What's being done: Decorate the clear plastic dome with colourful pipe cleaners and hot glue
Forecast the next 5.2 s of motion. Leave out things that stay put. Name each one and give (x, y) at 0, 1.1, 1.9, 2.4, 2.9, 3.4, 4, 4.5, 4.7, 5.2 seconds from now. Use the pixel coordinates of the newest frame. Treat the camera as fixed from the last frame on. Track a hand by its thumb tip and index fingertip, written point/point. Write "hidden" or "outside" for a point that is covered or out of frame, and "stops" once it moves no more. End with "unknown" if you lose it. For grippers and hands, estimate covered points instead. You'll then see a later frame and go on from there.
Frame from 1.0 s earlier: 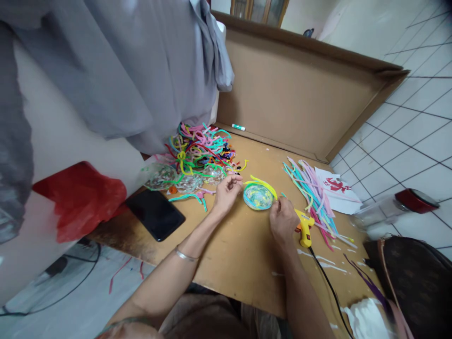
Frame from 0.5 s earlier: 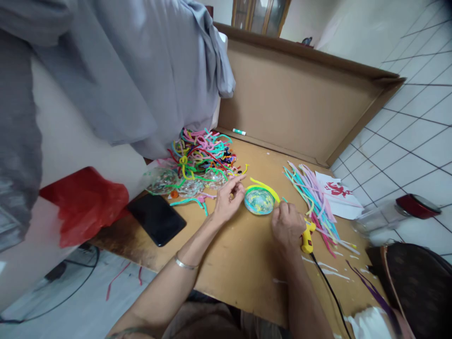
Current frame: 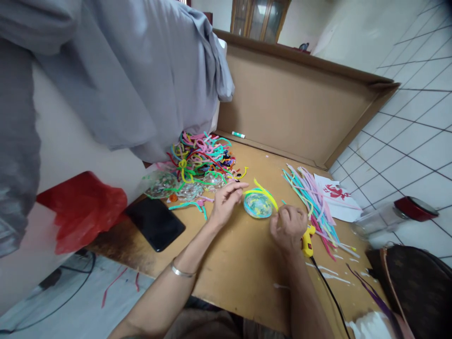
yellow pipe cleaner: (264, 192) (267, 217) (260, 212) (259, 212) (259, 211) (255, 207) (251, 202) (255, 198) (257, 199) (262, 192)
left hand: (240, 189)/(246, 185) (258, 201)/(258, 201) (262, 208)/(262, 208) (263, 210)/(261, 211) (260, 204)/(256, 208) (248, 191)/(243, 195) (238, 182)/(232, 189) (239, 183)/(232, 191) (241, 186)/(236, 191) (239, 181)/(234, 187)
right hand: (279, 213)/(276, 214) (264, 209)/(261, 215) (260, 214)/(259, 227) (261, 216)/(260, 228) (260, 215)/(257, 221) (259, 219)/(262, 219) (265, 215)/(268, 221) (276, 208)/(277, 218) (280, 206)/(280, 216) (299, 205)/(294, 217)

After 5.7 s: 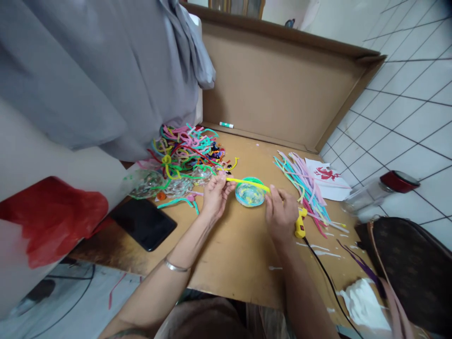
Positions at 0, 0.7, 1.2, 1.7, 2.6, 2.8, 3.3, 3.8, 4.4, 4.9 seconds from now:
yellow pipe cleaner: (249, 183) (253, 185) (258, 185) (260, 186) (254, 182) (255, 179) (254, 179) (252, 181) (251, 185) (250, 188)
left hand: (228, 174)/(225, 180) (232, 177)/(229, 181) (238, 185)/(239, 183) (239, 191)/(242, 189) (233, 181)/(233, 185) (235, 178)/(236, 180) (235, 179)/(237, 180) (235, 187)/(237, 188) (239, 192)/(235, 193) (239, 196)/(234, 195)
right hand: (269, 199)/(268, 188) (274, 195)/(274, 198) (280, 192)/(280, 195) (283, 192)/(281, 194) (279, 191)/(275, 196) (279, 189)/(274, 191) (275, 190)/(271, 191) (269, 194)/(265, 197) (268, 198)/(265, 199) (267, 200)/(264, 201)

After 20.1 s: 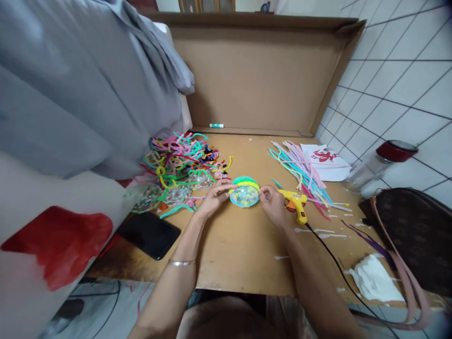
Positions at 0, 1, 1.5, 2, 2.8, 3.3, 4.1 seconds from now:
left hand: (233, 195)/(237, 189) (234, 196)/(237, 189) (233, 197)/(232, 189) (232, 197)/(231, 190) (230, 195)/(230, 192) (231, 193)/(232, 194) (229, 181)/(235, 188)
right hand: (261, 193)/(260, 195) (262, 192)/(260, 193) (261, 191)/(260, 194) (261, 191)/(261, 193) (261, 192)/(257, 197) (254, 184)/(262, 196) (250, 189)/(260, 198)

